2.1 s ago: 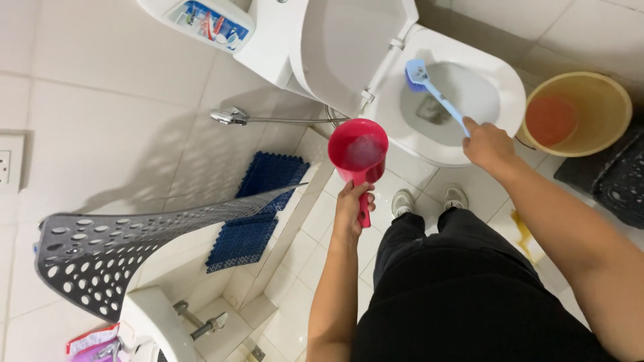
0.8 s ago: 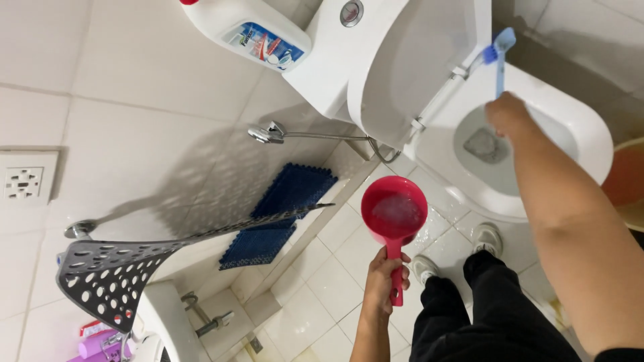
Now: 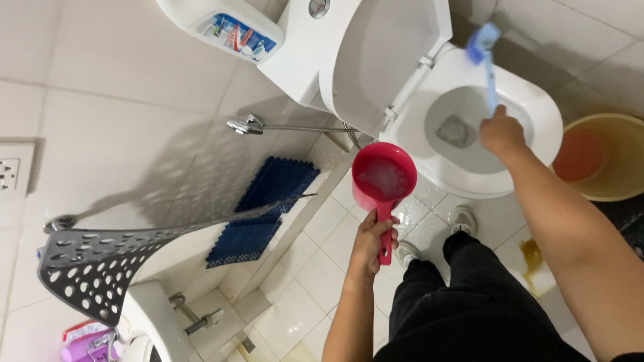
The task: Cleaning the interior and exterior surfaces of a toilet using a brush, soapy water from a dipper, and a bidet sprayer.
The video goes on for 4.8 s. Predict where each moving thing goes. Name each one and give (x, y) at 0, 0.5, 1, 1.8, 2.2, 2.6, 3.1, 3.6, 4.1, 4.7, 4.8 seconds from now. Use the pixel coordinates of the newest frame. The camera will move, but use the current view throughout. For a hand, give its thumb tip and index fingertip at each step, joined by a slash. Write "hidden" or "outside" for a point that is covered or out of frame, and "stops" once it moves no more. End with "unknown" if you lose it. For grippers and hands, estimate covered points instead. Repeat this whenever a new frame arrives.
red plastic dipper: (383, 182) (402, 123) (378, 144) (376, 197) (401, 180) (422, 149) (340, 33) (304, 11) (359, 98) (305, 176) (299, 190)
light blue toilet brush: (489, 76) (495, 108) (464, 158) (459, 191) (453, 194) (463, 159) (468, 187) (485, 180) (488, 208) (459, 171) (450, 168)
white toilet lid: (382, 58) (382, 58) (382, 58) (382, 58) (382, 58) (382, 58) (390, 55) (380, 49) (468, 124) (454, 126) (454, 126)
left hand: (389, 222)/(393, 211) (409, 125)/(412, 125) (366, 175)/(375, 166) (362, 220)/(371, 211) (393, 212)/(402, 193) (404, 194)/(415, 157) (366, 91)/(352, 50) (341, 70)/(320, 37) (388, 147)/(372, 111) (338, 206)/(321, 179) (332, 214)/(315, 190)
right hand: (486, 124)/(496, 113) (495, 154)/(498, 150) (465, 206)/(472, 197) (455, 239)/(466, 227) (442, 230)/(448, 226) (437, 194)/(452, 193) (462, 219)/(469, 216) (465, 232)/(476, 231) (470, 227)/(478, 227) (455, 217)/(459, 207) (446, 212)/(449, 205)

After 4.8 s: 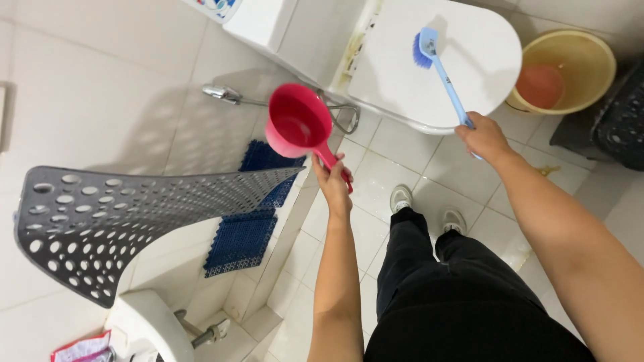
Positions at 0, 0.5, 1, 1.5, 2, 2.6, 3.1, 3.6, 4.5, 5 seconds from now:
red plastic dipper: (301, 125) (322, 163) (316, 167) (313, 189) (291, 289) (222, 356) outside outside stops
light blue toilet brush: (447, 83) (367, 89) (367, 90) (356, 135) (328, 224) (275, 283) (249, 291) (264, 242) outside outside
left hand: (340, 162)/(317, 145) (342, 199)/(333, 183) (341, 199)/(330, 184) (334, 217)/(329, 209) (318, 298)/(318, 289) (258, 360)/(261, 351) outside (193, 308)/(193, 301) outside outside
right hand: (457, 129)/(457, 125) (385, 119)/(387, 107) (378, 114)/(381, 105) (371, 146)/(368, 146) (339, 232)/(340, 232) (298, 298)/(294, 280) (261, 299)/(264, 288) (265, 241)/(269, 242) outside outside

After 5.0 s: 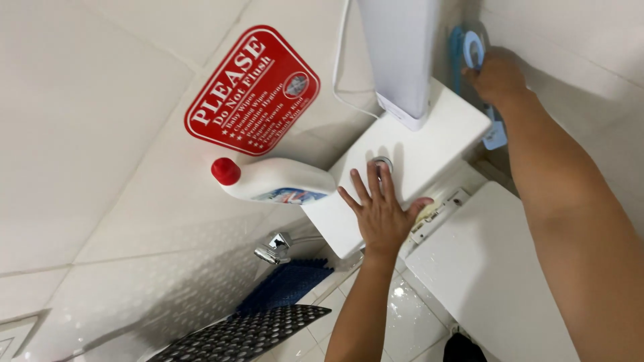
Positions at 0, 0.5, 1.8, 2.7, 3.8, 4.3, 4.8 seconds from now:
light blue toilet brush: (481, 85) (478, 56) hidden hidden hidden hidden hidden
chrome bidet sprayer: (273, 248) (273, 248) (256, 281) outside outside outside outside
left hand: (430, 203)/(382, 166) (432, 203)/(381, 161) (279, 289)/(270, 284) (388, 219)/(375, 189) outside/(331, 346) outside outside
right hand: (464, 69)/(482, 73) (464, 68)/(483, 73) outside/(392, 350) outside outside outside outside

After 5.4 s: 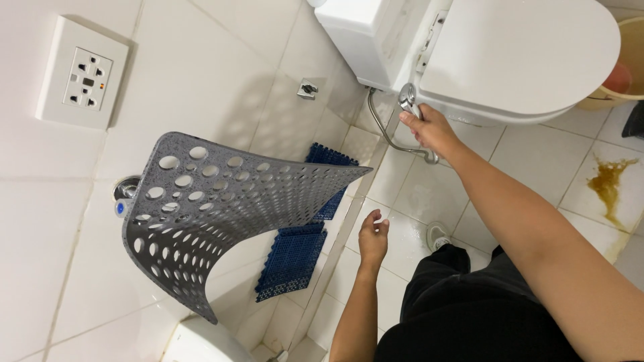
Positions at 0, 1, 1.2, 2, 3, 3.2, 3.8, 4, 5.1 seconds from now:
chrome bidet sprayer: (411, 102) (411, 73) (416, 51) (440, 76) (455, 72) (456, 62) (379, 30) (375, 12) outside
left hand: (387, 221)/(378, 211) (384, 221)/(375, 210) (384, 221)/(375, 211) (375, 208)/(363, 198) (433, 145)/(419, 139) (434, 113)/(420, 106) (379, 17)/outside (386, 1)/outside outside
right hand: (402, 114)/(409, 122) (403, 83)/(411, 98) (409, 69)/(415, 82) (426, 93)/(431, 88) (463, 70)/(460, 84) (454, 74)/(461, 79) (377, 45)/(393, 51) (370, 26)/(387, 33) outside/(444, 5)

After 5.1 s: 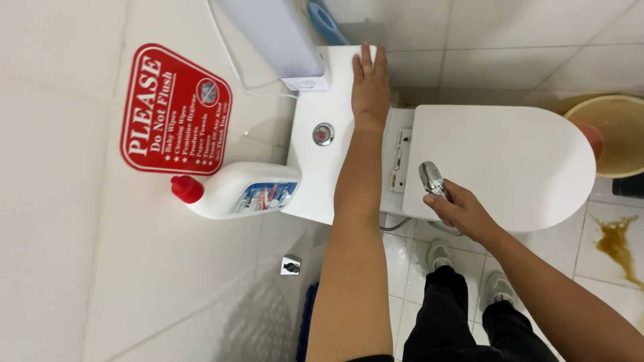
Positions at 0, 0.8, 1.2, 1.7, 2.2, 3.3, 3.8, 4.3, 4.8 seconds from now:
chrome bidet sprayer: (434, 181) (431, 155) (439, 205) (433, 310) outside outside outside outside outside
left hand: (380, 88)/(383, 56) (365, 109)/(369, 72) (352, 204)/(362, 176) (347, 253)/(338, 238) (375, 321)/(361, 306) outside outside outside outside
right hand: (426, 195)/(435, 203) (438, 159)/(426, 173) (436, 218)/(438, 224) (432, 334)/(441, 322) outside outside outside outside outside

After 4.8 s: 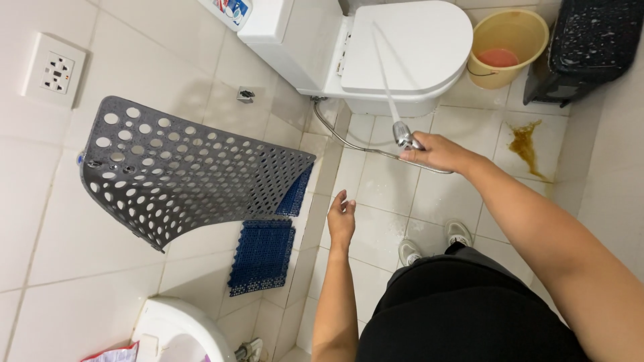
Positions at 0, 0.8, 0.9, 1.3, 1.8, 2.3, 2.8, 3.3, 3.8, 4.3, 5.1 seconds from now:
white toilet lid: (406, 46) (406, 46) (406, 46) (406, 46) (406, 46) (406, 46) (406, 46) (406, 46) (410, 43) (330, 12) (313, 7)
chrome bidet sprayer: (406, 137) (427, 135) (439, 132) (447, 140) (522, 95) (487, 76) (486, 52) (508, 61) (497, 62) (412, 12) (315, 20)
left hand: (353, 201)/(344, 191) (354, 200)/(346, 190) (353, 201)/(344, 191) (363, 192)/(354, 181) (422, 141)/(419, 132) (455, 73)/(452, 78) (465, 23)/(469, 40) (479, 64)/(474, 62) (474, 54)/(476, 45) (309, 19)/outside (314, 32)/(300, 14)
right hand: (401, 158)/(415, 156) (419, 151)/(429, 152) (427, 147)/(437, 150) (435, 157)/(445, 156) (513, 102)/(511, 105) (486, 83)/(486, 87) (485, 59)/(483, 65) (507, 68)/(503, 71) (501, 67)/(493, 74) (416, 22)/(411, 28) (316, 33)/(319, 32)

